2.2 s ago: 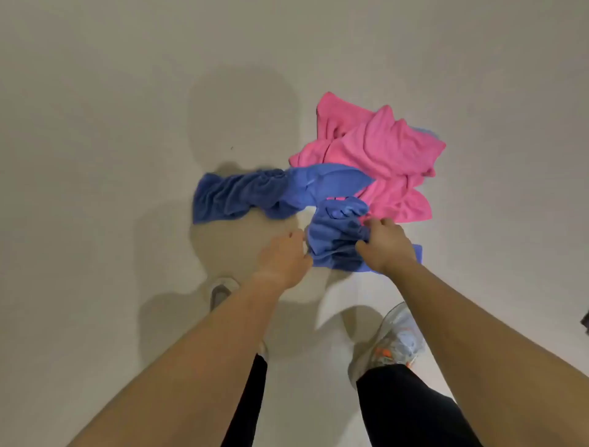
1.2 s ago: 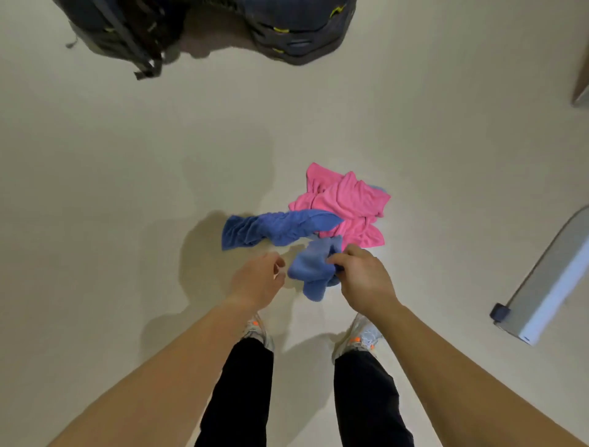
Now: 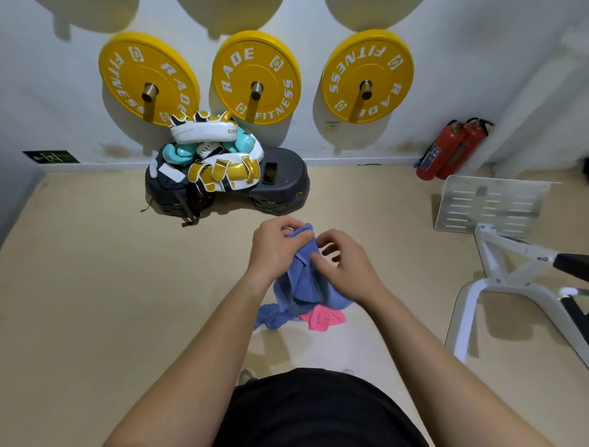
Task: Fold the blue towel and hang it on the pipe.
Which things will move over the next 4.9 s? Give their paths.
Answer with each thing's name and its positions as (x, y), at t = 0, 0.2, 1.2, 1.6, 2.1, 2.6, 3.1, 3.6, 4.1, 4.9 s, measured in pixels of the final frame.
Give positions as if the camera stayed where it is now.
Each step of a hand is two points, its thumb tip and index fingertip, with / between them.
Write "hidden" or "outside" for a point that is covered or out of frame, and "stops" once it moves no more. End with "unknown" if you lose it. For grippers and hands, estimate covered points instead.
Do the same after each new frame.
blue towel: (304, 277) (296, 263) (265, 244) (309, 269) (292, 258) (299, 255) (313, 259) (323, 243) (305, 288) (305, 266)
left hand: (310, 231)/(306, 228) (298, 227)/(296, 220) (230, 198)/(241, 197) (283, 240)/(289, 224) (262, 224)/(270, 222) (282, 236)/(290, 234) (282, 249)/(284, 242) (241, 259)/(245, 256) (311, 249)/(316, 243) (290, 240)/(280, 237)
right hand: (312, 255)/(317, 248) (307, 257)/(309, 240) (316, 248)/(326, 258) (304, 235)/(297, 238) (326, 256)/(330, 263) (317, 244)/(318, 235) (357, 217)/(355, 222) (387, 207)/(382, 209) (320, 247)/(316, 229) (325, 245)/(325, 247)

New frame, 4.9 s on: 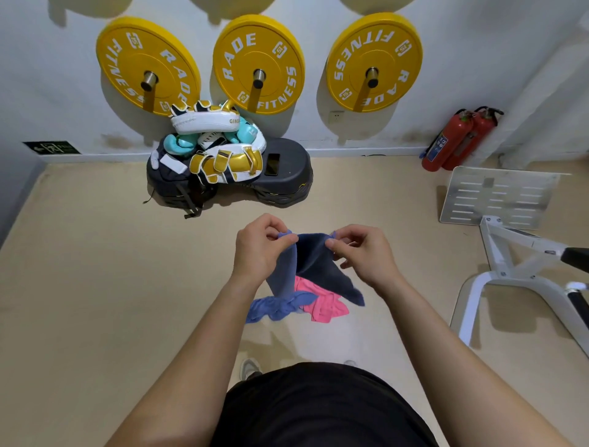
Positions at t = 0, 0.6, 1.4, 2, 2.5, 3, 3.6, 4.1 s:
blue towel: (310, 263) (311, 269) (308, 283) (289, 250) (275, 240) (273, 238) (303, 210) (311, 262)
left hand: (295, 235)/(285, 232) (303, 237)/(313, 231) (290, 218)/(301, 223) (263, 187)/(276, 190) (225, 161)/(236, 163) (219, 160)/(229, 160) (211, 167)/(219, 169) (294, 230)/(302, 229)
right hand: (331, 242)/(331, 243) (316, 241)/(312, 241) (306, 253)/(312, 251) (331, 265)/(336, 261) (350, 273)/(347, 264) (346, 270)/(343, 280) (385, 188)/(387, 195) (316, 237)/(312, 238)

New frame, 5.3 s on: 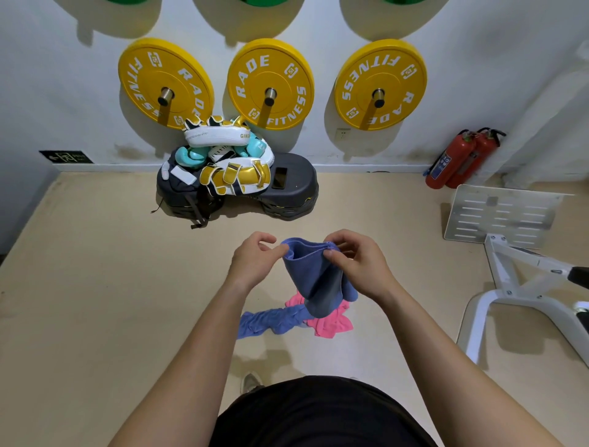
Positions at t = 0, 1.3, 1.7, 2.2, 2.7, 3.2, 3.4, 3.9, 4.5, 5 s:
blue towel: (318, 277) (319, 266) (319, 261) (320, 270) (344, 216) (317, 237) (319, 242) (323, 258) (313, 250) (300, 268)
left hand: (286, 243)/(275, 240) (299, 262)/(296, 247) (312, 240)/(314, 235) (323, 247)/(310, 228) (289, 260)/(286, 261) (241, 209)/(240, 219) (252, 216)/(251, 225) (315, 233)/(319, 236) (300, 233)/(304, 231) (278, 230)/(278, 231)
right hand: (327, 251)/(324, 249) (349, 242)/(346, 243) (363, 257)/(351, 244) (312, 223)/(315, 223) (389, 149)/(382, 148) (392, 214)/(395, 223) (390, 220)/(391, 231) (328, 239)/(327, 237) (330, 258)/(321, 236) (323, 267)/(331, 260)

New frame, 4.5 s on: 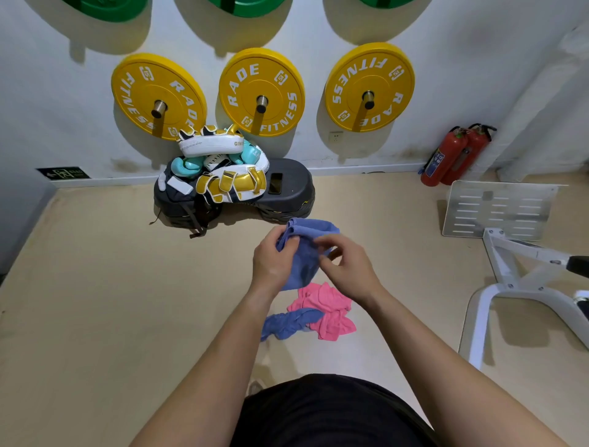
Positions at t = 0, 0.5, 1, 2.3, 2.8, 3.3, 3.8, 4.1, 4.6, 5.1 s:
blue towel: (306, 251) (293, 270) (300, 261) outside outside outside outside outside outside outside
left hand: (293, 235)/(297, 232) (271, 233)/(271, 234) (274, 237)/(272, 247) (555, 88)/(556, 89) outside outside (588, 31)/(583, 35) (576, 48)/(574, 50) (579, 45)/(575, 47) outside
right hand: (323, 258)/(313, 237) (317, 267)/(325, 260) (328, 236)/(335, 246) outside outside outside outside outside outside outside

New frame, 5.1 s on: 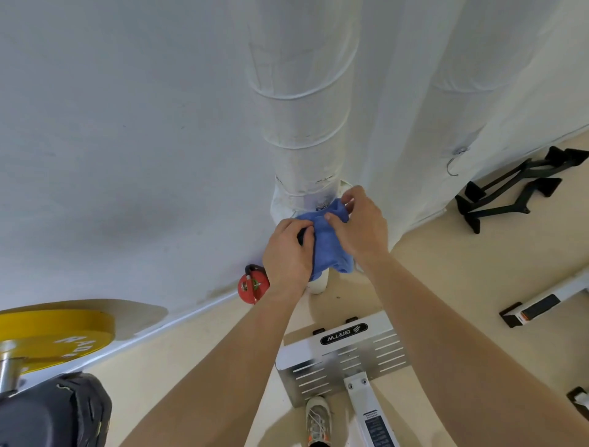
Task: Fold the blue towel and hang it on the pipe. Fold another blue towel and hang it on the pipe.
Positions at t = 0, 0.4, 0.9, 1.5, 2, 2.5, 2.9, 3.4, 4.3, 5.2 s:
blue towel: (327, 240) (323, 240) (319, 241) (306, 242) stops
left hand: (307, 227)/(312, 226) (318, 243)/(311, 228) (299, 243)/(293, 223) outside outside outside outside outside outside unknown
right hand: (331, 213)/(343, 207) (330, 243)/(333, 217) (333, 230)/(337, 206) outside/(25, 399) outside outside outside outside outside unknown

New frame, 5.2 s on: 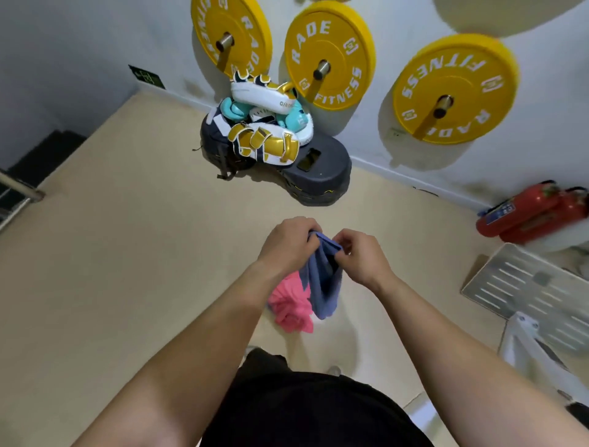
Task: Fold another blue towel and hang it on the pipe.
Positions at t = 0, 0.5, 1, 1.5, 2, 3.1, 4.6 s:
blue towel: (323, 275) (407, 284) (427, 332) (401, 309) (417, 339) (417, 320) (431, 351)
left hand: (311, 237)/(319, 238) (355, 226)/(362, 231) (421, 289)/(425, 291) (384, 271)/(387, 274) (377, 279)/(389, 264) (367, 278)/(369, 281) (430, 315)/(443, 310)
right hand: (342, 255)/(334, 252) (473, 310)/(460, 303) (432, 282)/(432, 291) (461, 331)/(447, 324) (441, 313)/(441, 313) (451, 301)/(454, 298) (451, 314)/(450, 308)

